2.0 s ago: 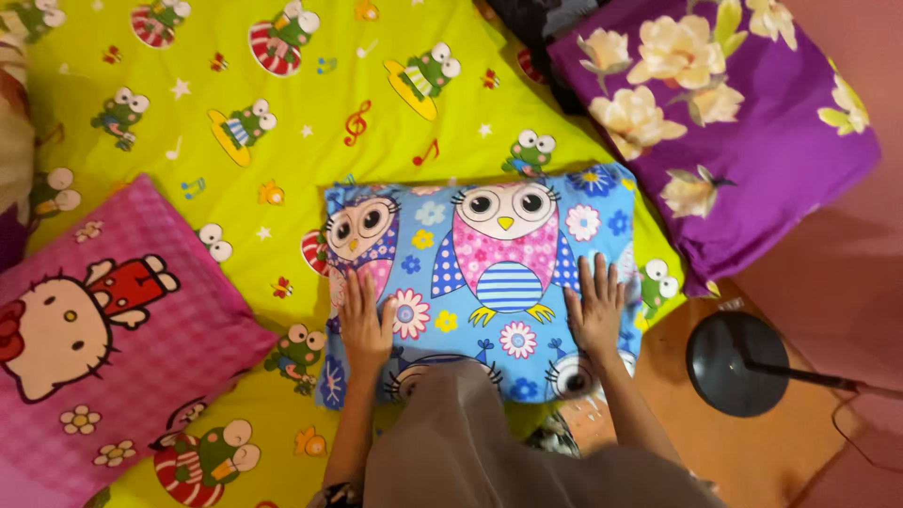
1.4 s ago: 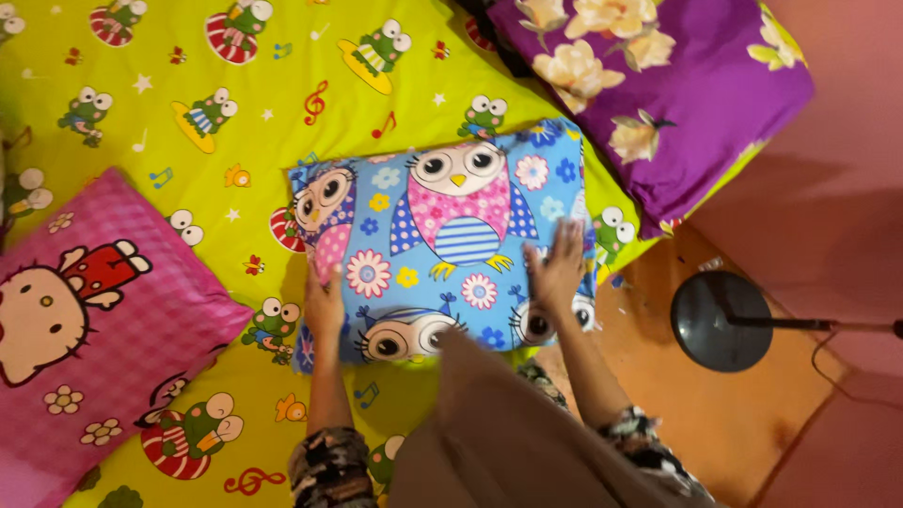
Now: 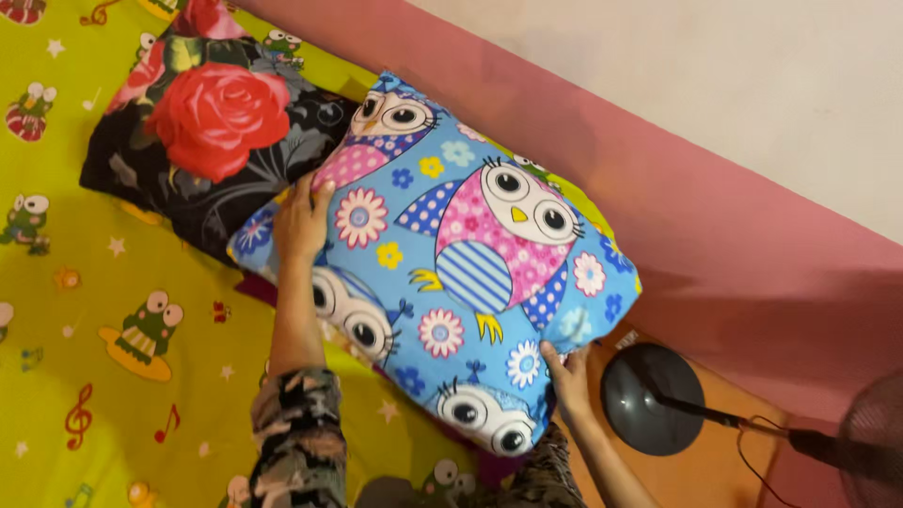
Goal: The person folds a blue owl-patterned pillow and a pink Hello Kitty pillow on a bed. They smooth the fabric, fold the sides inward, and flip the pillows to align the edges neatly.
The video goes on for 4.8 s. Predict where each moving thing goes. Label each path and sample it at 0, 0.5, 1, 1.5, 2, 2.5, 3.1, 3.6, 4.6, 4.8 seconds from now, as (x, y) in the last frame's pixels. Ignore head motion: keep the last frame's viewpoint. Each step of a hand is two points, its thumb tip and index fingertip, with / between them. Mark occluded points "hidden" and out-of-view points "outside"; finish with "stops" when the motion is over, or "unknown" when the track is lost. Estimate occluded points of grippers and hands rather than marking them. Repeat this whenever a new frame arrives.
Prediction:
blue owl-patterned pillow: (444, 261) (486, 245) (473, 227) (483, 209) (479, 214) (456, 220) (465, 226) stops
left hand: (328, 184)/(312, 169) (319, 205)/(315, 220) (309, 185)/(306, 197) (436, 144)/(414, 104) (386, 223)/(355, 195) (309, 254)/(300, 250) (410, 226)/(376, 192) (436, 266)/(402, 232) (417, 137)/(385, 99) (419, 156)/(390, 123)
right hand: (546, 347)/(570, 325) (607, 282)/(612, 269) (614, 272)/(642, 277) (520, 182)/(539, 143) (594, 141)/(603, 138) (601, 188)/(611, 180) (472, 213)/(480, 172) (457, 323)/(464, 279) (438, 150)/(438, 110) (448, 165)/(449, 128)

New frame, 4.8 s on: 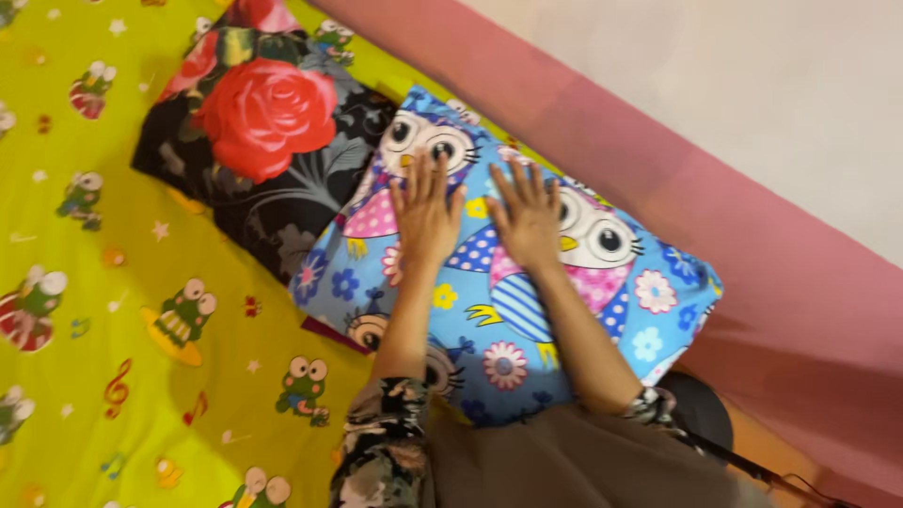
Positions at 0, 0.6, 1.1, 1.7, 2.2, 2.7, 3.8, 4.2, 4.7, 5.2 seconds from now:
blue owl-patterned pillow: (501, 261) (501, 261) (501, 261) (513, 225) (536, 231) (562, 252) (586, 250) stops
left hand: (462, 192)/(440, 157) (408, 275)/(377, 240) (376, 346)/(354, 323) (440, 326)/(424, 316) (439, 315)/(423, 309) (521, 351)/(491, 347) (511, 239)/(463, 231) (538, 266)/(490, 253) (538, 439)/(508, 421) outside
right hand: (490, 205)/(497, 170) (518, 249)/(530, 213) (546, 301)/(555, 265) (594, 148)/(592, 135) (609, 152)/(602, 142) (639, 163)/(627, 149) (529, 198)/(513, 156) (534, 212)/(516, 172) (528, 290)/(517, 254) (458, 438)/(444, 411)

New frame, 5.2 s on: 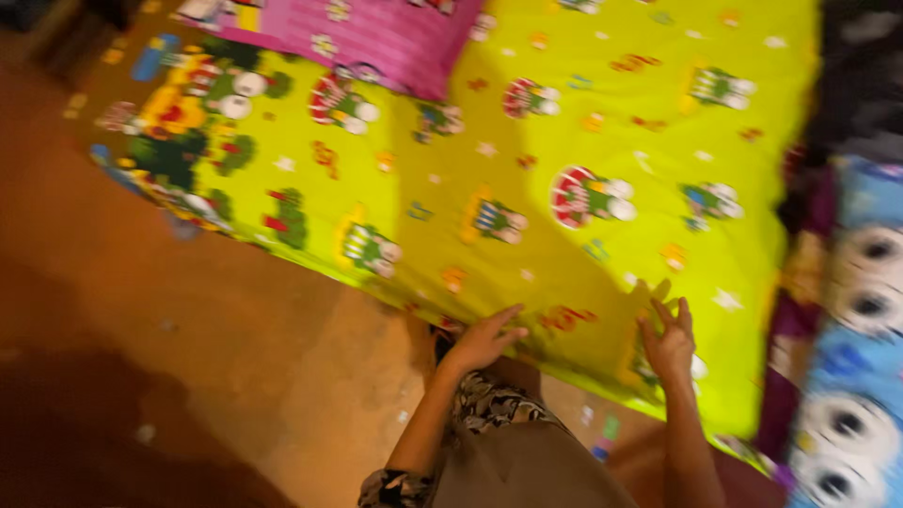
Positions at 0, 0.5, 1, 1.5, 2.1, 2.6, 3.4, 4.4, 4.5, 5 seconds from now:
pink Hello Kitty pillow: (346, 31) (346, 31) (359, 19) (355, 138) (408, 171) stops
left hand: (521, 332)/(518, 305) (378, 277)/(375, 258) (308, 222)/(313, 208) (298, 101)/(304, 92) (376, 153)/(371, 113) (377, 145)/(375, 113) (370, 129)/(367, 102) (374, 152)/(367, 117) (370, 162)/(366, 127) (370, 172)/(368, 138)
right hand: (638, 318)/(654, 298) (475, 163)/(484, 149) (465, 105)/(475, 104) (535, 289)/(533, 301) (456, 190)/(487, 178) (447, 157)/(469, 143) (480, 175)/(495, 177) (421, 172)/(444, 149) (411, 174)/(434, 150) (423, 196)/(444, 172)

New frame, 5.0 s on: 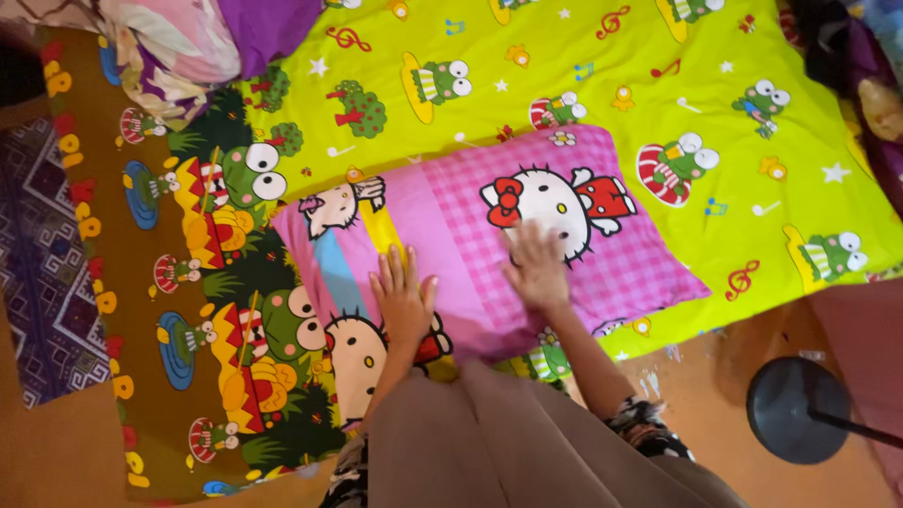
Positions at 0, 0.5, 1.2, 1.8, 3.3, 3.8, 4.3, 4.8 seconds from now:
pink Hello Kitty pillow: (477, 254) (471, 272) (538, 236) (484, 193) (526, 245) (529, 276) stops
left hand: (435, 278)/(409, 248) (371, 320)/(326, 316) (270, 301)/(287, 274) (431, 238)/(387, 221) (480, 343)/(474, 329) (480, 260)/(453, 234) (478, 263)/(456, 236) (474, 249)/(447, 222)
right hand: (502, 263)/(506, 229) (638, 258)/(653, 252) (796, 85)/(775, 86) (542, 181)/(567, 148) (638, 288)/(601, 274) (516, 235)/(528, 196) (543, 197)/(548, 194) (561, 203)/(575, 191)

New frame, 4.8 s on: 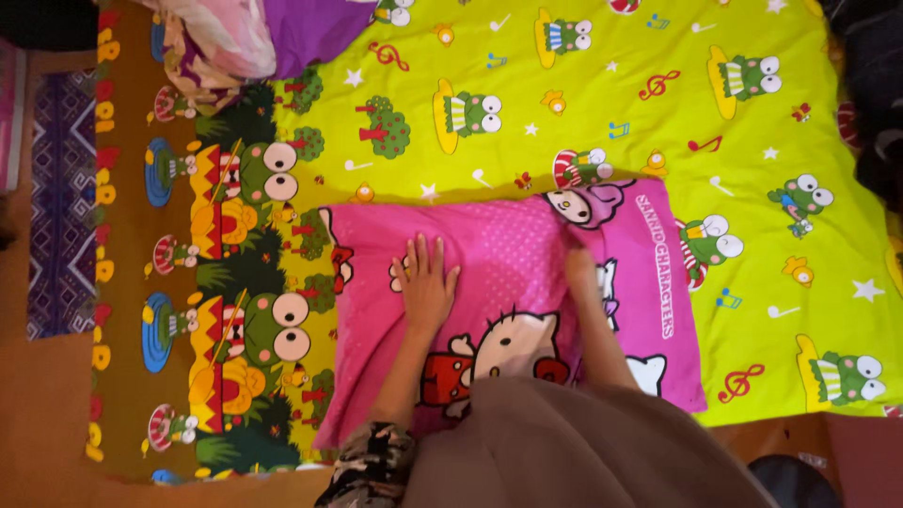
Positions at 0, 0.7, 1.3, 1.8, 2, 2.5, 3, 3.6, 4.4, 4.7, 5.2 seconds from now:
left hand: (459, 269)/(437, 237) (390, 255)/(354, 236) (335, 228)/(331, 231) (434, 276)/(408, 247) (416, 285)/(390, 258) (409, 375)/(390, 348) (405, 389)/(396, 387) (412, 346)/(398, 337) (446, 275)/(426, 243) (435, 266)/(413, 234) (392, 249)/(366, 224)
right hand: (561, 238)/(578, 228) (542, 233)/(553, 214) (557, 209)/(571, 193) (536, 266)/(547, 236) (562, 261)/(575, 243) (574, 360)/(568, 330) (594, 389)/(585, 357) (527, 330)/(534, 304) (507, 274)/(511, 245) (546, 232)/(565, 211) (547, 222)/(556, 206)

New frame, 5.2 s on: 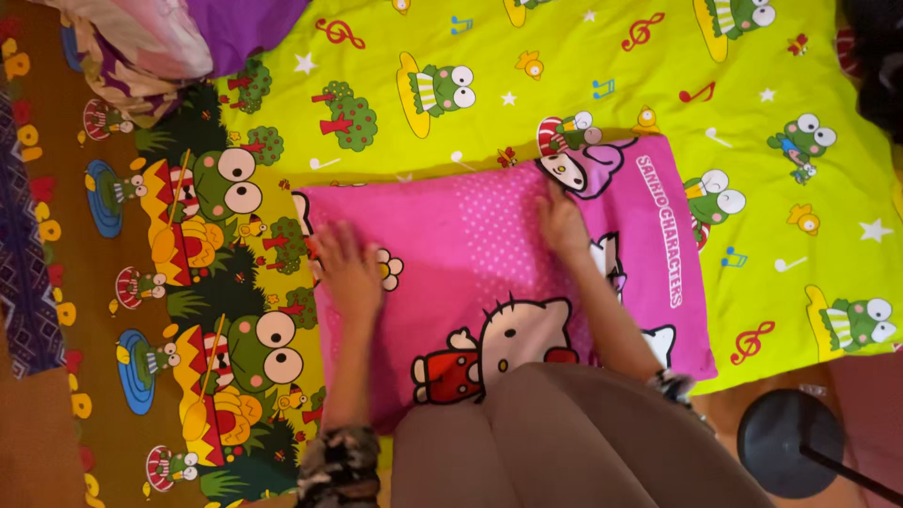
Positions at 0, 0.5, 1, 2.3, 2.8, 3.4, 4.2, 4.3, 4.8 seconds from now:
left hand: (377, 245)/(345, 220) (387, 249)/(369, 222) (387, 247)/(367, 221) (393, 334)/(362, 308) (317, 338)/(311, 344) (428, 344)/(397, 312) (530, 342)/(533, 313) (566, 352)/(577, 320) (586, 279)/(599, 247)
right hand: (541, 197)/(550, 177) (496, 184)/(511, 157) (561, 246)/(568, 218) (544, 323)/(566, 296) (468, 393)/(466, 359) (481, 348)/(491, 311) (619, 336)/(641, 313) (615, 324)/(639, 308) (623, 335)/(624, 313)

